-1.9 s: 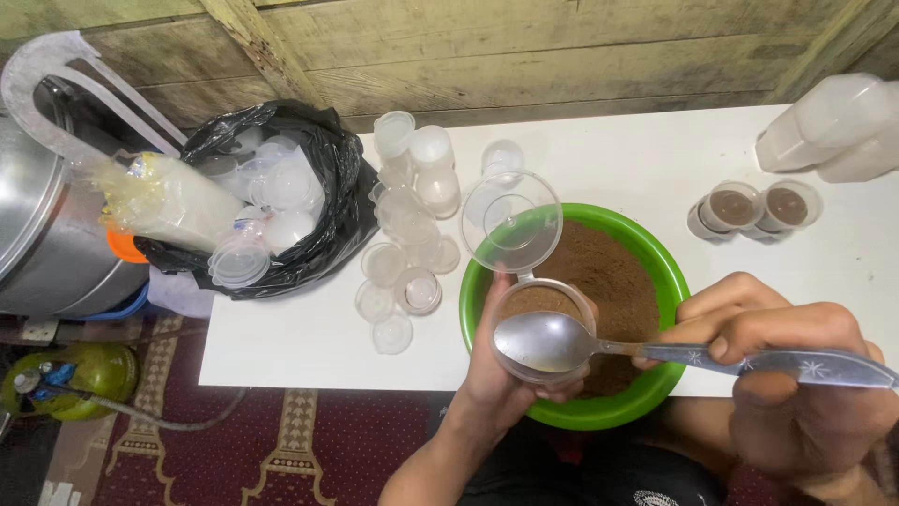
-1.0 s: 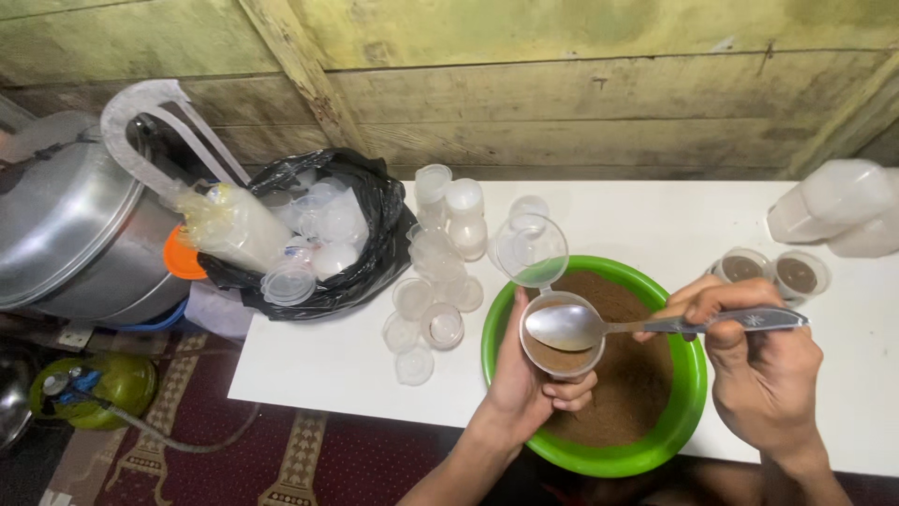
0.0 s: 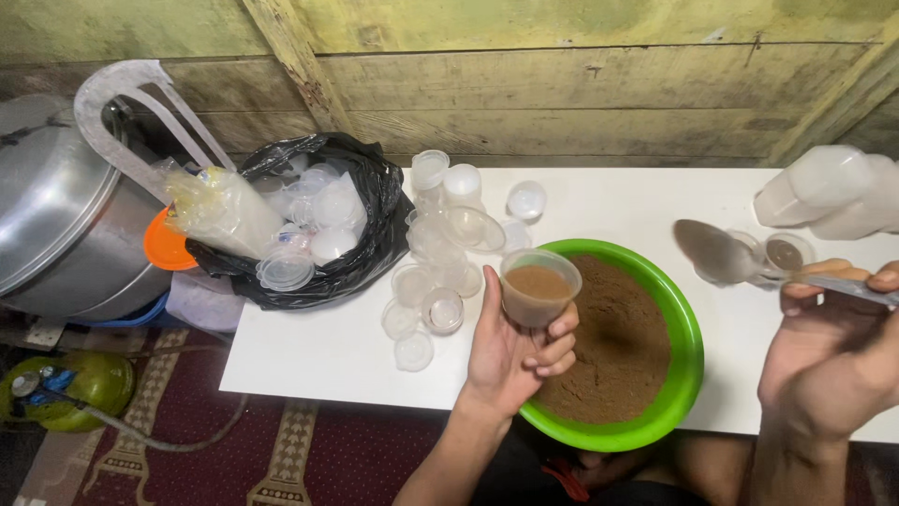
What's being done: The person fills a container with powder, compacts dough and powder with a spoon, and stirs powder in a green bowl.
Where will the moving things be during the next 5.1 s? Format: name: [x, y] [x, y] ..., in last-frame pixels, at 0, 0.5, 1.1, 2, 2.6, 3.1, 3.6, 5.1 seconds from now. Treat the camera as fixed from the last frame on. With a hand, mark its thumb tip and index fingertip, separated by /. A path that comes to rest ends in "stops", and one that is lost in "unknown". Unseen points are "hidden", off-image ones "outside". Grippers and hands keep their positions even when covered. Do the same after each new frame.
clear plastic cup with hinged lid: [537, 290] [541, 279] [566, 322] [522, 305] [554, 308] [587, 336] [594, 339] [618, 375]
metal spoon: [789, 275] outside [718, 334] [723, 330] [717, 310] stops
left hand: [491, 271]/[576, 295] [520, 290]/[552, 252] [597, 352]/[550, 295] [489, 299]/[535, 278] [530, 276]/[585, 303] [576, 302]/[609, 312] [547, 416]/[586, 343] [517, 402]/[610, 380]
right hand: [890, 291]/[872, 290] outside [759, 356]/[744, 362] [766, 350]/[755, 353] [667, 357]/[714, 264] [581, 378]/[604, 255] [562, 371]/[585, 322] [665, 445]/[643, 385]

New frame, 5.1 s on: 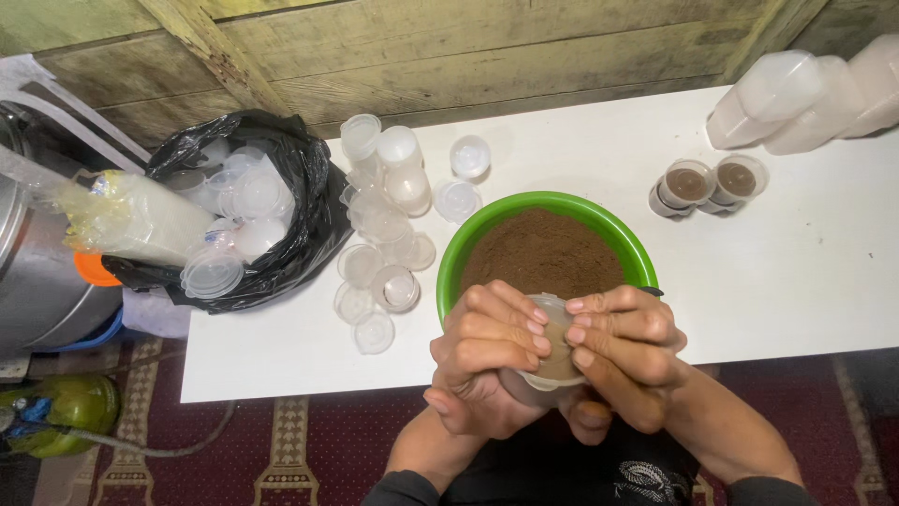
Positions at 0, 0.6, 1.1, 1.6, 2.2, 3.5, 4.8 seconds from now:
clear plastic cup with hinged lid: [548, 351] [535, 313] [521, 127] [556, 163] [531, 200] [529, 178] [519, 205]
left hand: [432, 402]/[535, 361] [429, 342]/[531, 320] [476, 113]/[498, 121] [544, 148]/[556, 119] [507, 182]/[517, 169] [508, 152]/[514, 166] [493, 174]/[509, 196]
right hand: [603, 418]/[581, 354] [542, 356]/[553, 323] [505, 140]/[528, 108] [563, 201]/[576, 137] [539, 186]/[526, 175] [556, 155]/[531, 174] [543, 178]/[526, 209]

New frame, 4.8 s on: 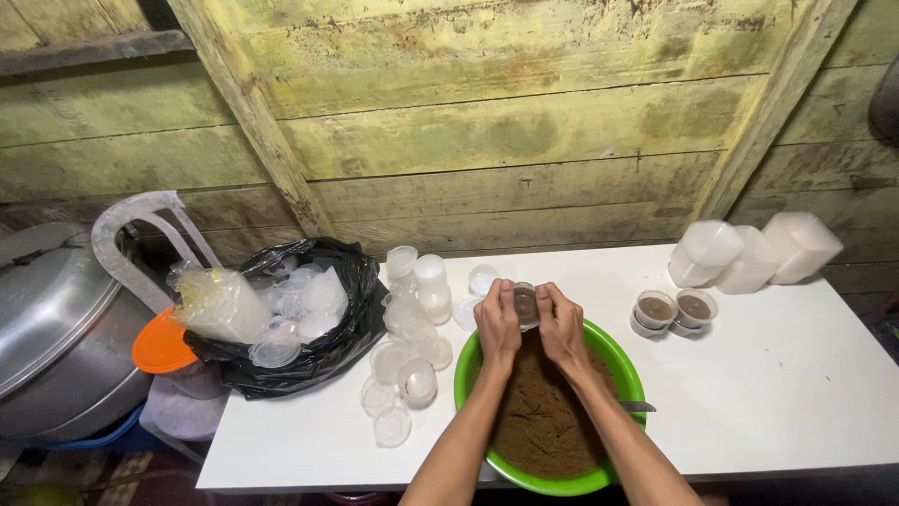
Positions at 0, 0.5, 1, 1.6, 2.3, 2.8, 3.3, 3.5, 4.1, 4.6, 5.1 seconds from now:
clear plastic cup with hinged lid: [524, 306] [527, 320] [519, 321] [510, 341] [525, 334] [509, 334] [516, 350] [541, 317] [513, 362] [516, 356] [515, 349]
left hand: [505, 281]/[516, 300] [526, 288]/[520, 314] [490, 296]/[518, 308] [476, 326]/[507, 325] [493, 304]/[528, 297] [463, 305]/[504, 325] [486, 310]/[516, 294] [462, 317]/[509, 287] [487, 351]/[521, 351] [494, 355]/[522, 348] [490, 344]/[517, 338]
right hand: [541, 286]/[529, 312] [530, 293]/[528, 319] [511, 322]/[521, 316] [514, 365]/[519, 326] [532, 326]/[522, 344] [520, 363]/[520, 312] [521, 383]/[515, 336] [546, 349]/[548, 313] [511, 388]/[506, 370] [515, 377]/[516, 366] [528, 322]/[529, 322]

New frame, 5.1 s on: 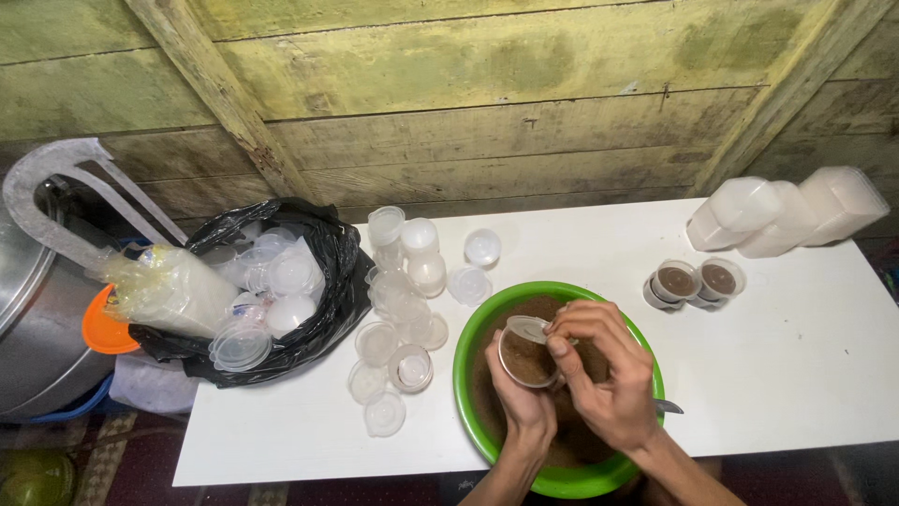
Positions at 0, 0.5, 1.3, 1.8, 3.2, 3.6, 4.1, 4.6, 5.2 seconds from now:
clear plastic cup with hinged lid: [528, 356] [529, 343] [497, 332] [502, 340] [523, 340] [500, 342] [496, 347] [499, 352] [484, 362]
metal spoon: [663, 405] [663, 405] [607, 372] [653, 342] [565, 378] [552, 369] [552, 368] [553, 369] [539, 352]
left hand: [494, 337]/[525, 331] [503, 328]/[538, 315] [468, 337]/[493, 312] [518, 371]/[499, 320] [560, 349]/[516, 310] [535, 349]/[493, 313] [525, 359]/[494, 319] [531, 369]/[498, 321] [504, 384]/[491, 330]
right hand: [554, 342]/[553, 339] [619, 283]/[626, 269] [605, 378]/[596, 370] [689, 345]/[676, 341] [582, 402]/[580, 394] [573, 386]/[570, 379] [570, 387]/[569, 375] [584, 376]/[579, 376] [567, 340]/[556, 351]

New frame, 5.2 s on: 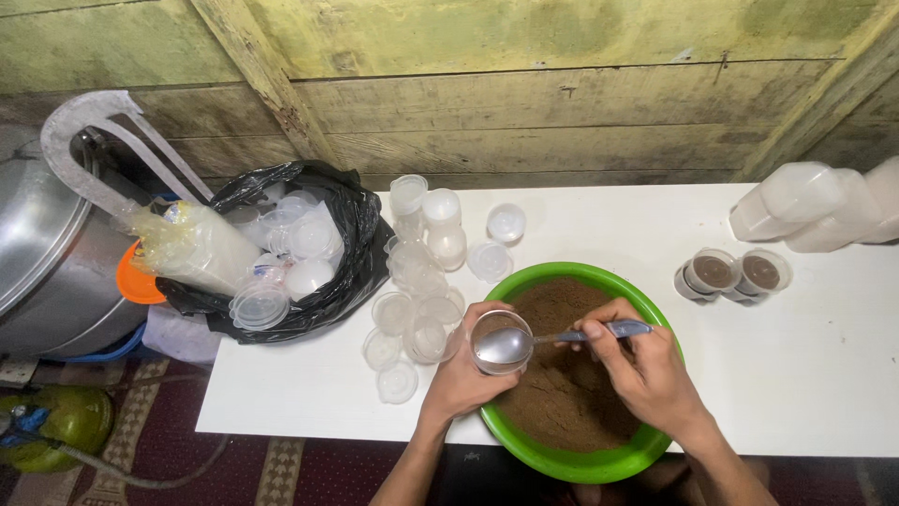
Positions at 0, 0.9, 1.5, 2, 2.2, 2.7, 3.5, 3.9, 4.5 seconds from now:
clear plastic cup with hinged lid: [500, 343] [501, 347] [479, 328] [496, 302] [495, 299] [471, 294] [466, 306] [521, 322] [535, 318]
metal spoon: [559, 337] [551, 315] [564, 325] [563, 308] [568, 314] [530, 308] [520, 320] [589, 335] [616, 323]
left hand: [519, 367]/[510, 311] [519, 375]/[512, 318] [501, 347]/[482, 299] [526, 321]/[499, 275] [525, 318]/[498, 270] [501, 311]/[472, 266] [497, 323]/[459, 278] [553, 340]/[530, 293] [563, 335]/[547, 292]
right hand: [591, 328]/[577, 337] [575, 292]/[568, 318] [594, 317]/[576, 321] [592, 303]/[588, 308] [595, 315]/[594, 320] [552, 322]/[562, 315] [535, 340]/[543, 322] [615, 350]/[613, 337] [644, 340]/[638, 331]

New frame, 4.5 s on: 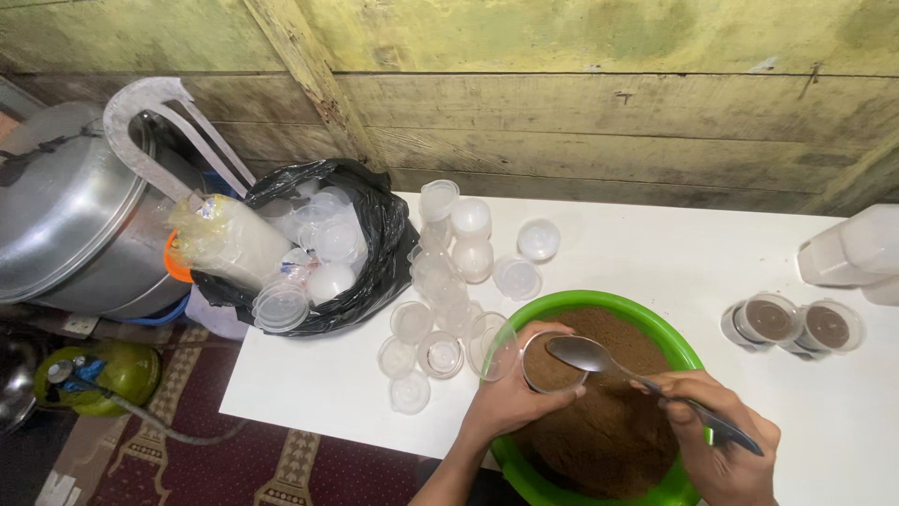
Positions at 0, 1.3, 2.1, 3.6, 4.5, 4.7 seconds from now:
clear plastic cup with hinged lid: [553, 363] [537, 370] [551, 355] [539, 350] [529, 351] [522, 351]
metal spoon: [643, 381] [601, 358] [630, 417] [591, 395] [632, 377] [628, 380]
left hand: [582, 387]/[570, 335] [566, 404]/[551, 344] [583, 370]/[526, 337] [584, 356]/[516, 334] [578, 380]/[509, 319] [547, 393]/[497, 328]
right hand: [674, 407]/[668, 394] [619, 342]/[603, 365] [650, 454]/[650, 427] [591, 414]/[600, 399] [670, 389]/[655, 384] [659, 413]/[641, 392]

